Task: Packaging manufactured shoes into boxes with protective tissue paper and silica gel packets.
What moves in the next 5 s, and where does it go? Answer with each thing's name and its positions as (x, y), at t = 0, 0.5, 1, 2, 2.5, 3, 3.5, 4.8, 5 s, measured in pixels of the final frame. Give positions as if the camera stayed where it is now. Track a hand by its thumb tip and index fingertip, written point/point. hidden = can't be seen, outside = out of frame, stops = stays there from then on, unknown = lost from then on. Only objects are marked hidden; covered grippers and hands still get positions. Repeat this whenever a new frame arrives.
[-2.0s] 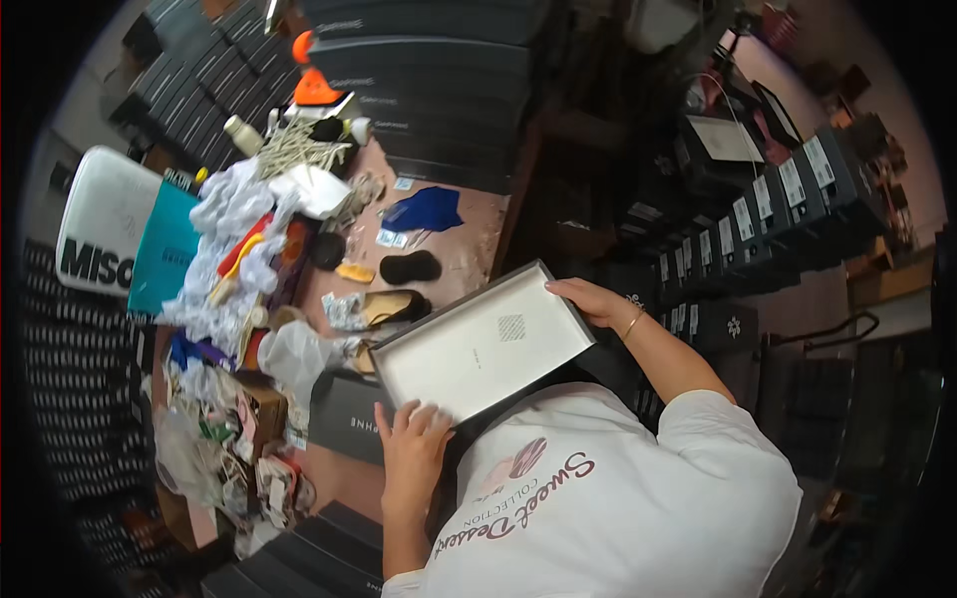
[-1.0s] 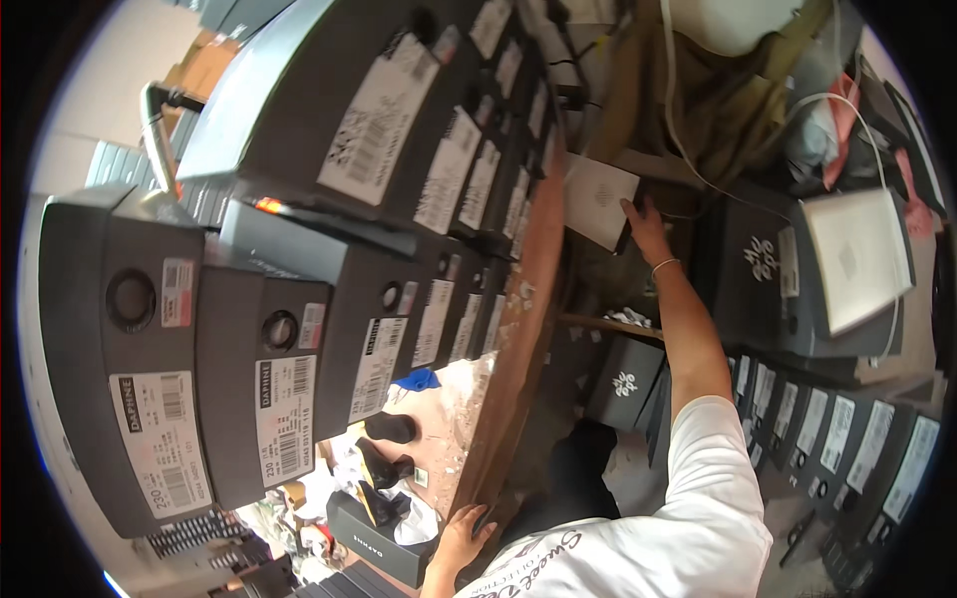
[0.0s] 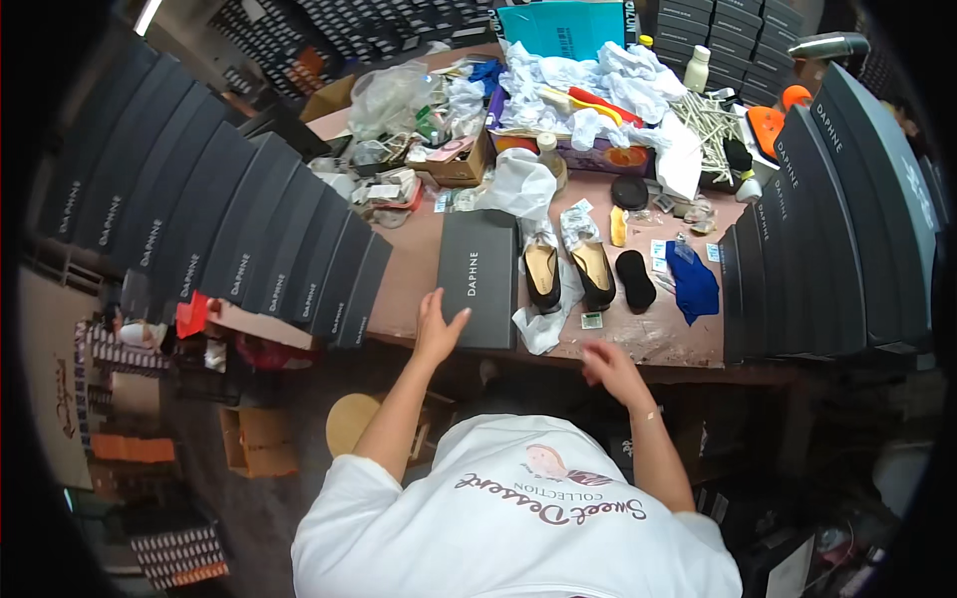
grey DAPHNE shoebox lid: (478, 277) (485, 274) (408, 251) (383, 260) stops
grey shoebox base: (478, 338) (478, 343) (459, 261) (451, 234) (439, 295) (428, 294) (470, 268) (454, 238) (454, 238)
black heeled shoe with jewelled buckle: (541, 271) (541, 271) (541, 271) (541, 271) (541, 271) (541, 271) (576, 258) (460, 275) (452, 286)
small clear plastic wrap: (538, 235) (538, 235) (538, 235) (538, 235) (547, 229) (556, 224) (567, 217) (523, 247) (509, 223)
left hand: (465, 312)/(440, 290) (449, 280)/(470, 291) (413, 291)/(393, 253) (398, 263)/(396, 246) (421, 283)/(412, 261) (397, 304)/(397, 307) (448, 254)/(433, 236) (455, 274)/(484, 241) (457, 268)/(483, 268)
right hand: (585, 354)/(580, 349) (511, 281)/(516, 301) (449, 334)/(451, 307) (477, 290)/(526, 242) (464, 342)/(474, 263) (551, 309)/(571, 258) (575, 310)/(595, 295) (565, 187)/(556, 185) (559, 163)/(548, 162)

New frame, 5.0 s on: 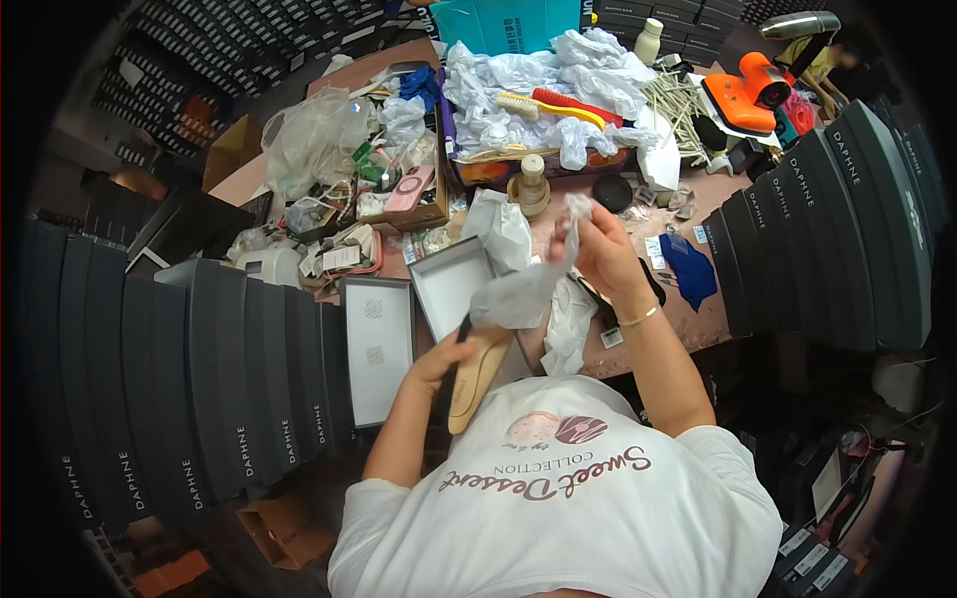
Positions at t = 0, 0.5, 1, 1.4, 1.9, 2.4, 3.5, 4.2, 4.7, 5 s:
black heeled shoe with jewelled buckle: (477, 366) (462, 339) (461, 320) stops
black heeled shoe with jewelled buckle: (600, 281) (594, 276) (545, 305) (534, 326) (523, 331) (524, 333) (568, 320) (568, 320) (558, 316) (561, 313)
small clear plastic wrap: (526, 287) (603, 319) (550, 366) (674, 283) (616, 320) (624, 289) (598, 263) (514, 99) hidden hidden
small clear plastic wrap: (572, 246) (572, 246) (539, 262) (523, 250) (521, 261) (531, 267) (588, 270) (509, 99) hidden hidden
left hand: (478, 348)/(493, 327) (490, 312)/(472, 282) (513, 279)/(553, 283) (494, 271)/(536, 271) (496, 288)/(523, 286) (498, 280)/(549, 300) (573, 302)/(520, 242) (518, 119)/(507, 81) (524, 165)/(523, 163) (532, 145)/(532, 131)
right hand: (582, 217)/(566, 216) (609, 327)/(619, 301) (572, 359)/(573, 345) (579, 299)/(565, 284) (547, 299)/(551, 290) (546, 305)/(541, 282) (611, 269)/(625, 264) (617, 242)/(616, 220) (584, 334)/(590, 315) (573, 342)/(581, 331)

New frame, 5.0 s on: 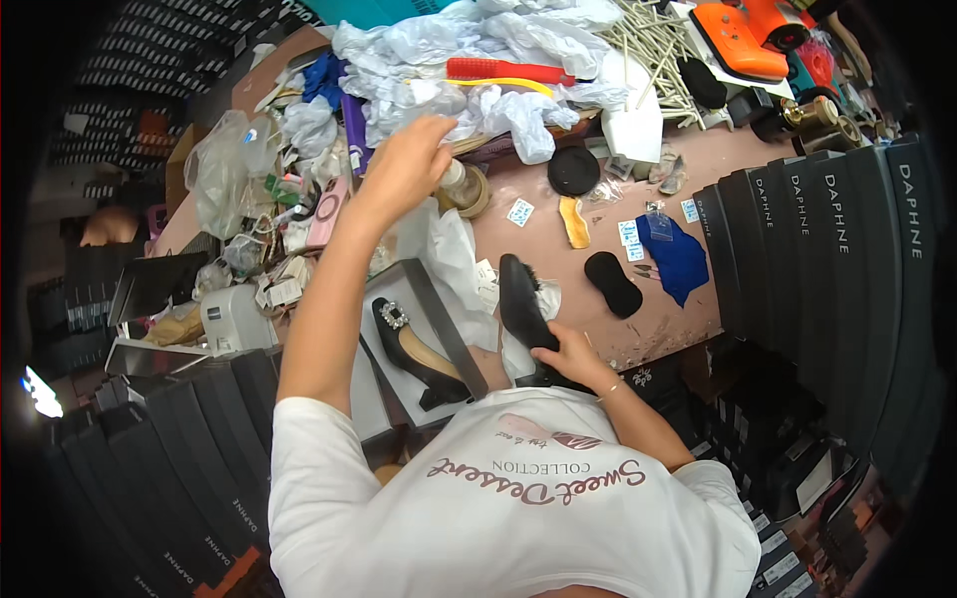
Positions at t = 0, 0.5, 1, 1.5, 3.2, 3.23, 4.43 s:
black heeled shoe with jewelled buckle: (526, 311) (490, 349) (485, 384) (480, 385) (438, 405) (439, 404) (364, 367)
black polishing sponge: (613, 284) (613, 284) (603, 265) (561, 177) (455, 427) (456, 427) (412, 397)
left hand: (446, 145)/(447, 122) (451, 297)/(517, 287) (460, 330)/(502, 312) (427, 333)/(474, 311) (379, 373)/(422, 347) (386, 383)/(432, 360) (380, 377)/(386, 364)
right hand: (535, 355)/(545, 338) (497, 394)/(481, 369) (606, 286)/(613, 261) (564, 179)/(561, 159) (461, 475)/(442, 478) (463, 473)/(443, 476) (456, 431)/(429, 424)

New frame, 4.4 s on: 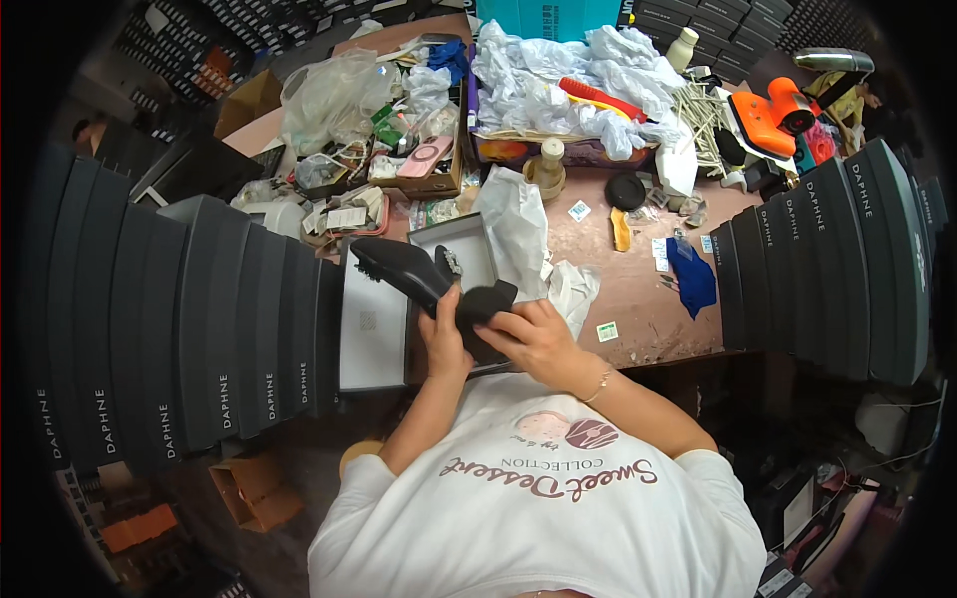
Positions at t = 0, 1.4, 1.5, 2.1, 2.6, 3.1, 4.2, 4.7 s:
black heeled shoe with jewelled buckle: (449, 263) (465, 299) (443, 308) (482, 347) (502, 357) (471, 353) (444, 304) (441, 286)
black polishing sponge: (481, 306) (586, 300) (623, 260) (555, 262) (505, 250) hidden (527, 313) (550, 255)
left hand: (447, 291)/(451, 285) (449, 305)/(430, 273) (434, 300)/(417, 276) (495, 319)/(514, 328) (521, 324)/(532, 348) (492, 319)/(519, 307) (437, 277)/(456, 278) (454, 270)/(463, 269)
right hand: (513, 351)/(494, 333) (592, 302)/(590, 282) (623, 262)/(625, 242) (574, 280)/(569, 259) (495, 335)/(503, 335) (502, 409)/(482, 404) (544, 341)/(533, 324) (550, 300)/(533, 279)

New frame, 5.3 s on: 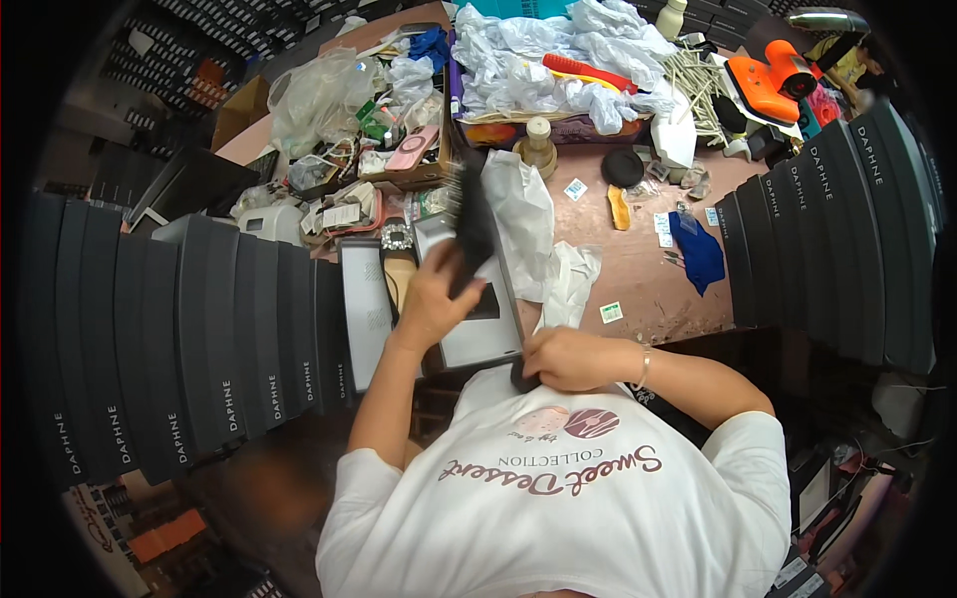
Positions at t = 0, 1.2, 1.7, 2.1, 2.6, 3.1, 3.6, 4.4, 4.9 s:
black heeled shoe with jewelled buckle: (471, 239) (546, 278) (567, 260) stops
black polishing sponge: (525, 372) (619, 251) stops
long translucent plastic sleeve: hidden hidden hidden (558, 34) (496, 99) (488, 263) (424, 273) (485, 273) (455, 269)
long translucent plastic sleeve: hidden hidden hidden hidden (500, 86) (494, 264) (410, 283) (504, 292) (707, 225)
left hand: (480, 285)/(472, 253) (544, 327)/(515, 285) (452, 289)/(444, 271) (515, 303)/(509, 286) (493, 220)/(451, 194) (432, 222)/(429, 218) (340, 240)/(345, 228) (464, 279)/(478, 280) (416, 264)/(422, 253)
right hand: (543, 349)/(521, 343) (558, 316)/(559, 286) (593, 243)/(609, 222) (545, 50)/(548, 16) (539, 93)/(535, 85) (568, 297)/(573, 297) (517, 322)/(519, 306) (521, 259)/(520, 259) (720, 221)/(727, 213)

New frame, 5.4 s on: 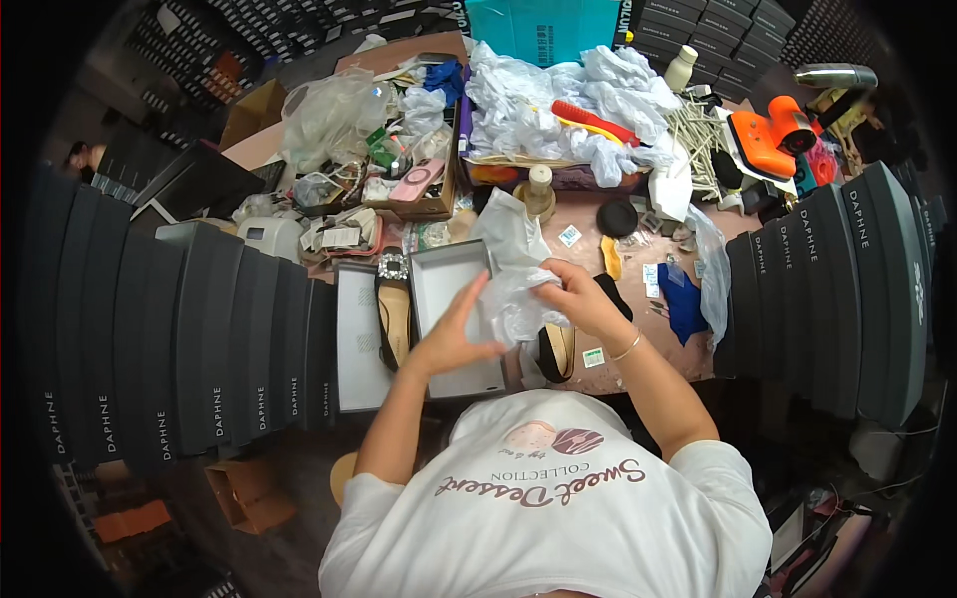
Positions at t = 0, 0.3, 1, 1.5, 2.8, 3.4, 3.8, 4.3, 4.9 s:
black heeled shoe with jewelled buckle: (393, 308) (393, 308) (393, 308) (393, 308) (393, 308) (393, 308) (393, 308) (397, 296) (339, 360)
long translucent plastic sleeve: (520, 303) (559, 308) (506, 346) (507, 352) (467, 342) (507, 326) (504, 330) (534, 321) (497, 295)
left hand: (501, 340)/(484, 272) (544, 354)/(539, 311) (406, 334)/(409, 328) (405, 343)/(422, 339) (368, 342)/(386, 323) (492, 334)/(488, 310) (473, 322)/(467, 316) (427, 311)/(411, 300) (414, 348)/(433, 333)
right hand: (525, 300)/(520, 287) (584, 276)/(559, 275) (597, 325)/(607, 320) (602, 321)/(608, 313) (545, 347)/(540, 332) (611, 331)/(607, 323) (640, 322)/(639, 303) (562, 317)/(565, 311) (531, 316)/(522, 304)

